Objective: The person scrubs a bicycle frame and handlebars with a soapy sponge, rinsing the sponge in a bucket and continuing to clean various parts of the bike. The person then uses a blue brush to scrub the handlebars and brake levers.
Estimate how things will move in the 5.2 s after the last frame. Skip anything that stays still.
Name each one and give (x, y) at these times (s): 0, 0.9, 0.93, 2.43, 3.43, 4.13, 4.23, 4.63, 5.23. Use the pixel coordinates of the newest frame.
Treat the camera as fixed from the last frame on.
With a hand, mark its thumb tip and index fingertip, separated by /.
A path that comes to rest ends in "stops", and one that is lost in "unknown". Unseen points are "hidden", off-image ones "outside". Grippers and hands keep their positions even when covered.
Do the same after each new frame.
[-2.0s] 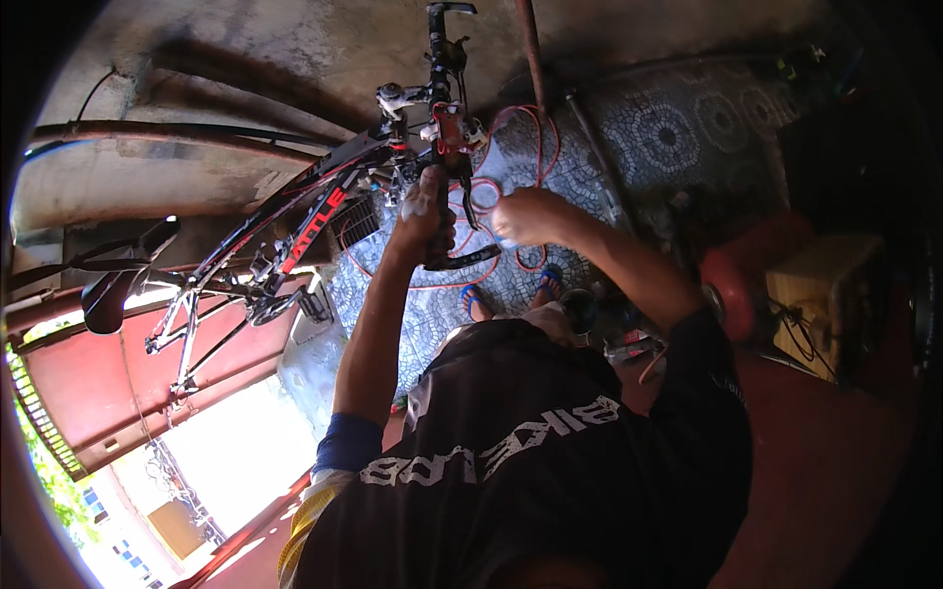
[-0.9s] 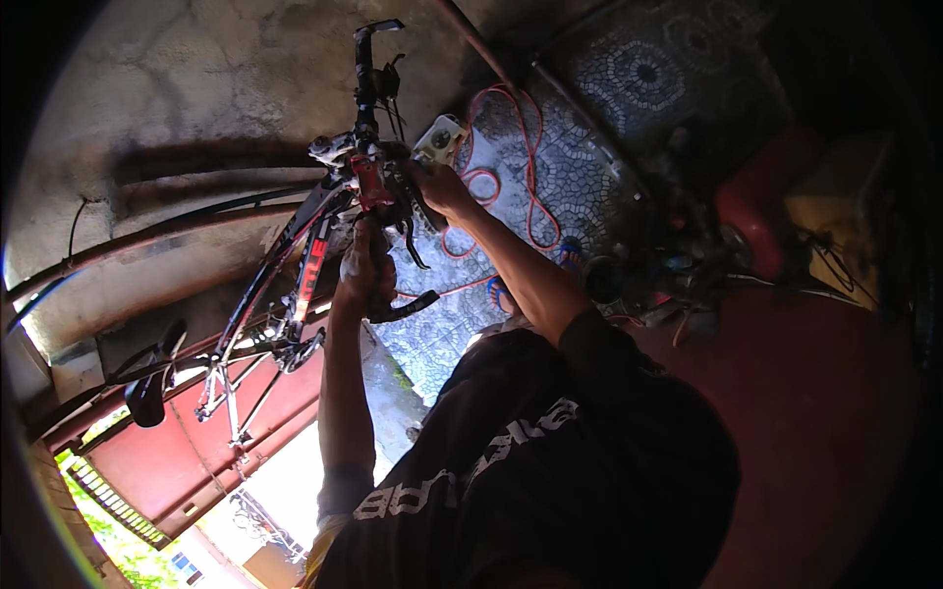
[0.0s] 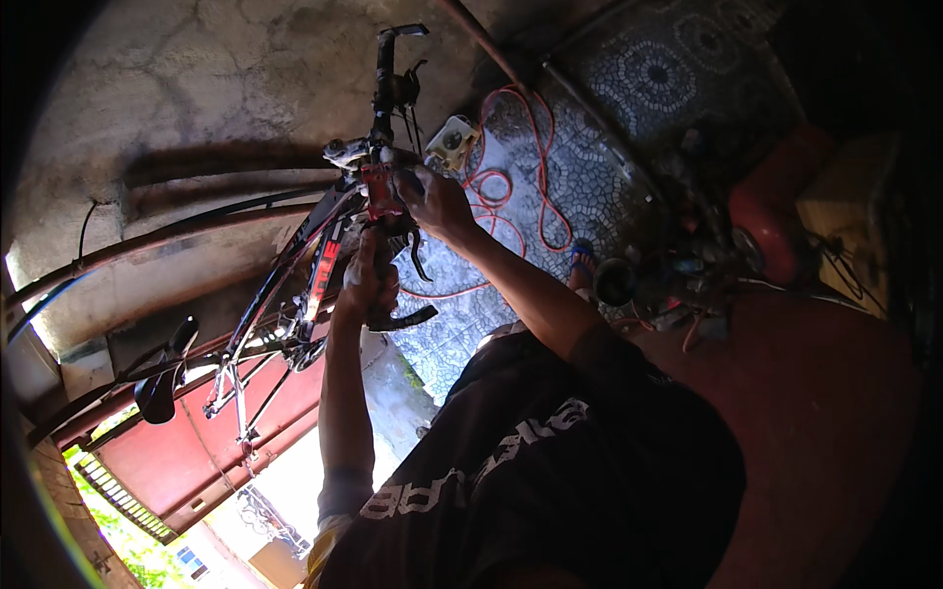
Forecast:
blue scrub brush: (405, 177) (429, 237) (433, 236) (461, 120) (443, 79) (398, 119) (390, 126) (435, 104) (449, 60)
black and red bicycle frame with handlebars: (340, 211) (339, 212) (337, 216) (343, 215) (338, 212) (323, 228) (321, 222) (326, 211) (331, 196)
left hand: (363, 235)/(380, 272) (358, 241)/(377, 275) (357, 246)/(376, 276) (390, 303)/(392, 280) (414, 301)/(410, 271) (422, 287)/(417, 270) (422, 286)/(415, 262) (413, 282)/(409, 255) (402, 285)/(402, 252)
right hand: (396, 190)/(412, 193) (413, 205)/(421, 220) (421, 207)/(427, 221) (454, 122)/(466, 119) (429, 89)/(436, 76) (410, 113)/(411, 104) (402, 124)/(402, 114) (434, 119)/(437, 105) (441, 61)/(456, 64)

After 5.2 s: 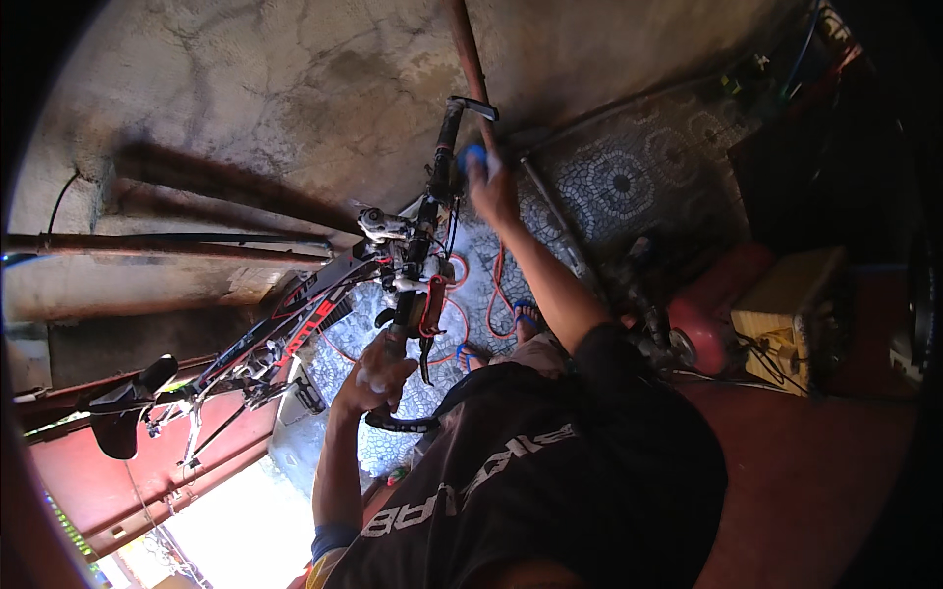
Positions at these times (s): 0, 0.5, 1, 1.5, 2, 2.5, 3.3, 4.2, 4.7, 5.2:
blue scrub brush: (473, 162) (461, 173) (448, 171) (456, 160) (464, 129) (444, 140) (466, 155) (427, 114) (421, 147) (420, 178)
black and red bicycle frame with handlebars: (349, 271) (350, 282) (347, 273) (347, 254) (351, 249) (345, 254) (330, 277) (334, 276) (325, 295) (326, 301)
left hand: (411, 370)/(410, 339) (386, 389)/(382, 363) (397, 380)/(394, 349) (399, 369)/(394, 343) (402, 362)/(400, 339) (406, 362)/(399, 345) (408, 371)/(400, 350) (424, 358)/(414, 345) (420, 369)/(411, 353) (413, 379)/(406, 356)
right hand: (468, 162)/(476, 166) (454, 172)/(463, 173) (449, 172)/(459, 172) (456, 149)/(463, 154) (466, 132)/(473, 124) (437, 145)/(440, 143) (453, 148)/(456, 145) (424, 124)/(430, 116) (423, 136)/(431, 128) (419, 165)/(426, 153)

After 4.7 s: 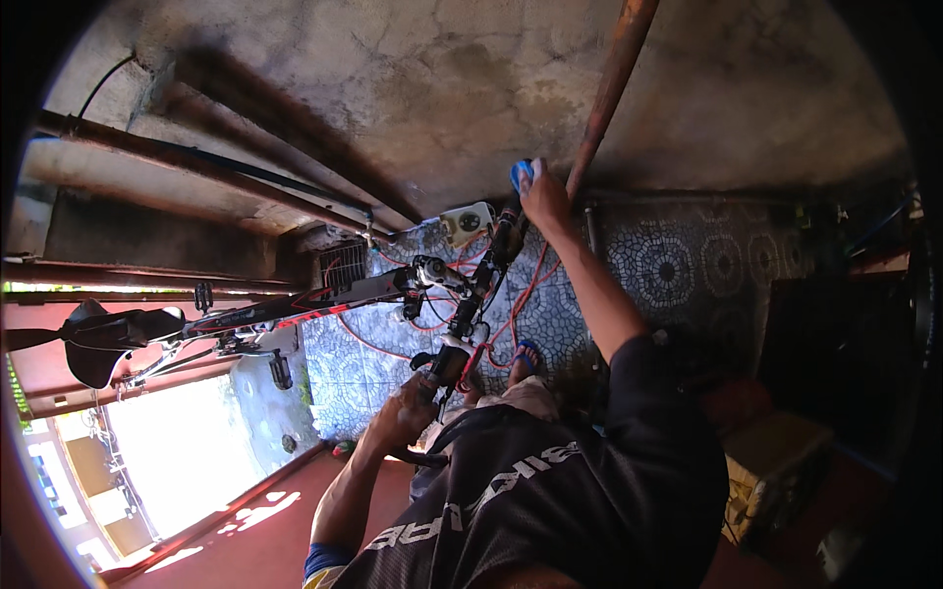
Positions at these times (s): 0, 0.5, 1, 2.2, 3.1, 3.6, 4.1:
blue scrub brush: (522, 177) (507, 211) (493, 210) (507, 175) (495, 210) (542, 183) (510, 174)
right hand: (528, 168)/(540, 162) (513, 198)/(524, 187) (499, 199)/(507, 192) (505, 181)/(508, 176) (494, 195)/(499, 183) (542, 161)/(552, 163) (508, 169)/(522, 167)

